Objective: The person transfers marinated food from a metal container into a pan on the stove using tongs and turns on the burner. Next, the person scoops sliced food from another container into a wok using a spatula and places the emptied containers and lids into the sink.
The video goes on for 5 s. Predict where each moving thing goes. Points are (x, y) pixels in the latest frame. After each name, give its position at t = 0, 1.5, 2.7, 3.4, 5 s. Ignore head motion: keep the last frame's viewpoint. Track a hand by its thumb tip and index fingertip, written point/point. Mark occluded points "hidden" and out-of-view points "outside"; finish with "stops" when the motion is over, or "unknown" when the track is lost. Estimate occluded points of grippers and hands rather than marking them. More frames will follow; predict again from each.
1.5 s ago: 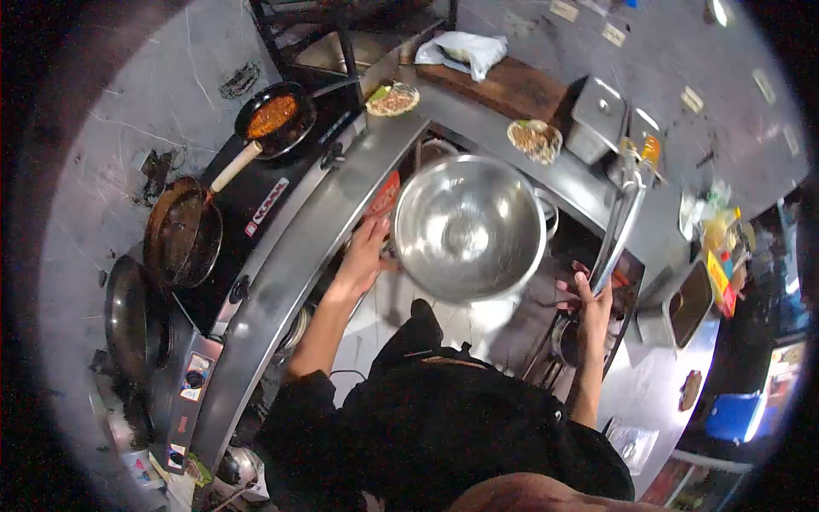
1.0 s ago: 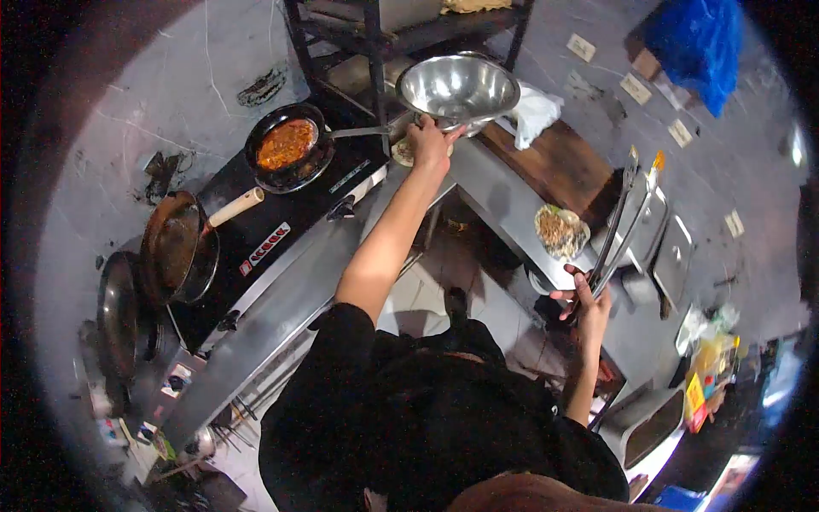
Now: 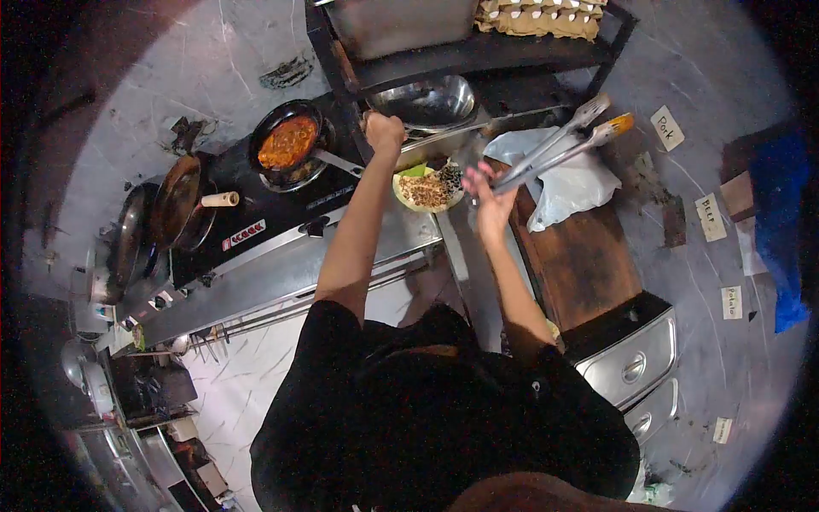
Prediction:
steel mixing bowl: (422, 105) (411, 113) (411, 117) (411, 117) hidden
metal tongs: (553, 151) (549, 145) (428, 131) (405, 139) hidden
left hand: (387, 118)/(384, 117) (456, 135)/(448, 125) (201, 463)/(158, 492) unknown
right hand: (479, 175)/(501, 164) (503, 181)/(515, 182) (447, 166)/(460, 169) (435, 173)/(457, 146) unknown

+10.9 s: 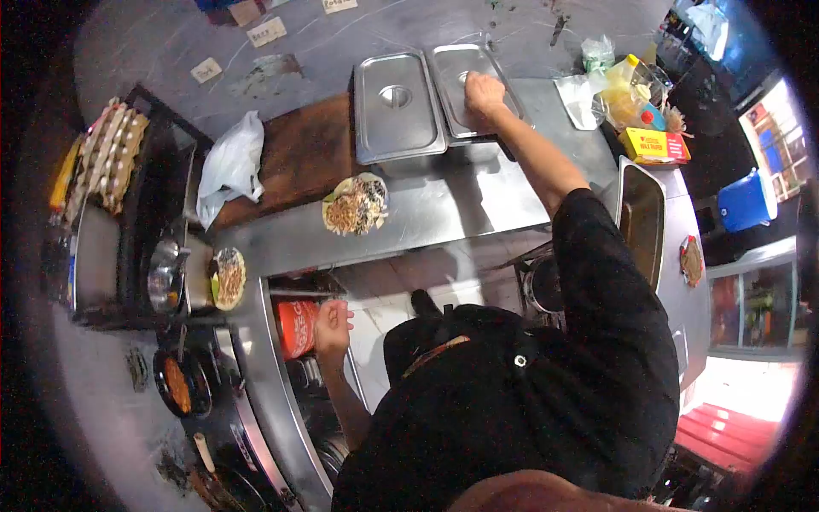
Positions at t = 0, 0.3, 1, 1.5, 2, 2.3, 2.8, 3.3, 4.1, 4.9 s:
rectangular steel lid: (471, 90) (476, 88) (573, 126) (568, 118) (537, 130) (534, 130) (541, 173) (541, 173) hidden hidden
rectangular steel food container: (477, 138) (477, 138) (473, 96) (501, 164) (482, 219) (464, 244) (426, 305) outside outside outside
metal spatula with dark handle: (507, 148) (507, 148) (507, 148) (503, 182) (474, 235) (457, 263) (433, 336) outside outside outside
orange marinated sliced food: hidden hidden (470, 111) (502, 170) (481, 221) (457, 253) (429, 326) outside outside outside
left hand: (343, 304)/(345, 304) (403, 240)/(406, 241) (474, 134)/(472, 138) (475, 210)/(472, 205) (433, 254)/(420, 240) (407, 288)/(393, 271) (390, 361)/(372, 362) outside outside outside
right hand: (473, 83)/(475, 83) (475, 81)/(482, 78) (571, 123)/(573, 121) (564, 117)/(564, 110) (533, 132)/(531, 120) (524, 122)/(527, 114) (460, 219)/(462, 218) outside outside outside

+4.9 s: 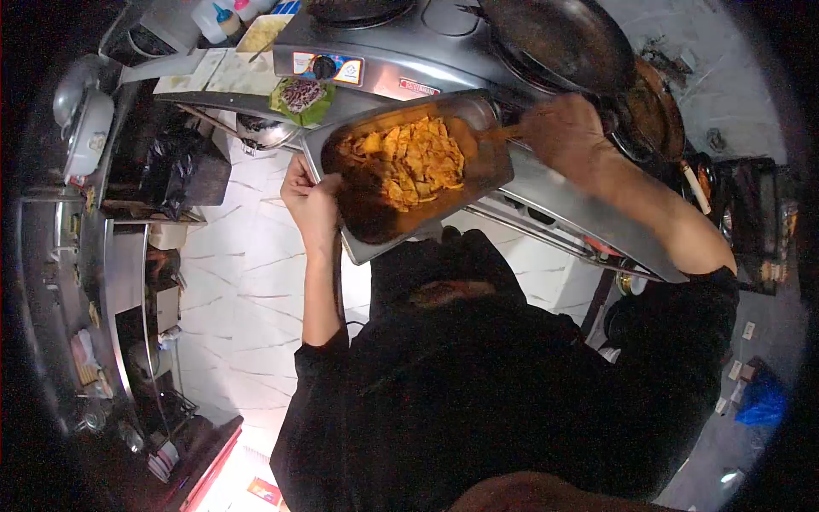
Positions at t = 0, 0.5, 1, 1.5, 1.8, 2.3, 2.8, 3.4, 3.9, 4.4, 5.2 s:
rectangular steel food container: (407, 172) (390, 163) (388, 155) (370, 152) (357, 72) outside outside outside outside outside outside
metal spatula with dark handle: (504, 133) (492, 139) (494, 156) (498, 150) (554, 85) (659, 27) (654, 24) (667, 39) (672, 54) (641, 56) (699, 33)
orange marinated sliced food: (407, 161) (391, 154) (392, 149) (383, 142) (421, 64) outside outside outside (629, 12) (596, 34) (600, 45)
left hand: (335, 178)/(316, 182) (308, 169)/(293, 166) (304, 165)/(290, 164) (271, 165)/(268, 144) (178, 19)/(197, 21) unknown
right hand: (530, 143)/(539, 133) (527, 145)/(548, 137) (529, 169)/(549, 165) (537, 171)/(557, 166) (606, 114)/(623, 113) (677, 45)/(687, 56) (673, 41)/(680, 52) (686, 57)/(690, 67) (689, 70)/(694, 82) (659, 72)/(669, 76) (719, 58)/(717, 52)

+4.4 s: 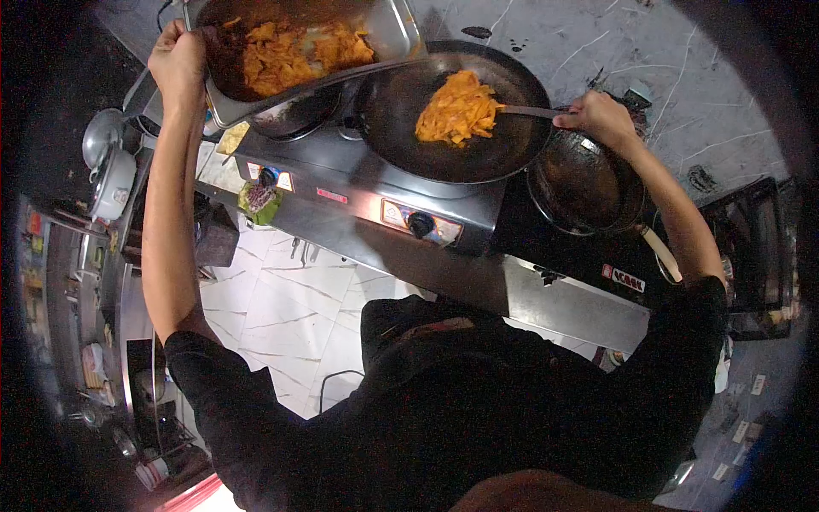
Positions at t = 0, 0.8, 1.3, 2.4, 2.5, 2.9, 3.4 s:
rectangular steel food container: (302, 54) (314, 59) (370, 40) (374, 47) (374, 42) (383, 33) (390, 49)
metal spatula with dark handle: (530, 111) (574, 45) (465, 8) (462, 57) (474, 55) (443, 5) outside
left hand: (198, 33)/(200, 36) (215, 34)/(205, 45) (266, 10)/(258, 16) outside outside outside outside
right hand: (560, 123)/(584, 123) (617, 66)/(621, 59) (535, 42)/(521, 23) (527, 89)/(489, 57) (540, 87)/(512, 54) (503, 44)/(478, 10) (481, 12)/outside

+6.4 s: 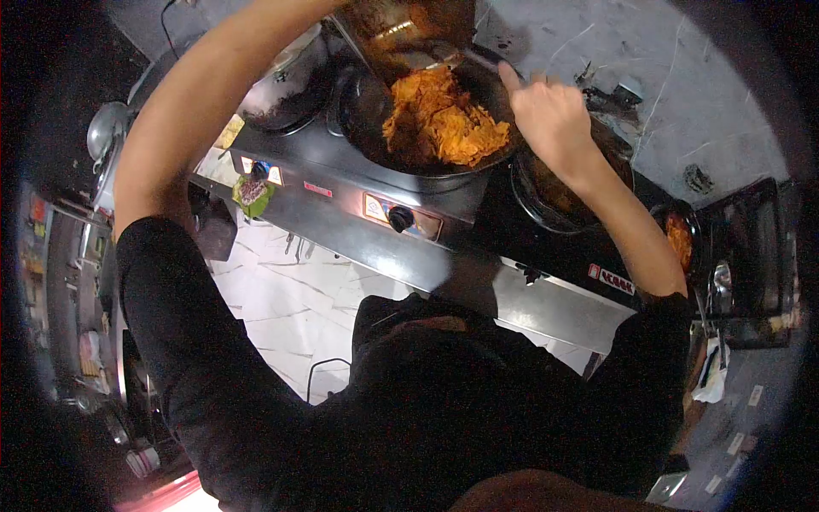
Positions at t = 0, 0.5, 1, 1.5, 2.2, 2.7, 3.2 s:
rectangular steel food container: hidden hidden (306, 43) (228, 125) (220, 268) (230, 265) (233, 269)
metal spatula with dark handle: hidden hidden (480, 128) (503, 138) (501, 134) (488, 79) (538, 90)
orange marinated sliced food: hidden (437, 124) (437, 122) (431, 120) (434, 117) (409, 113) (402, 118)

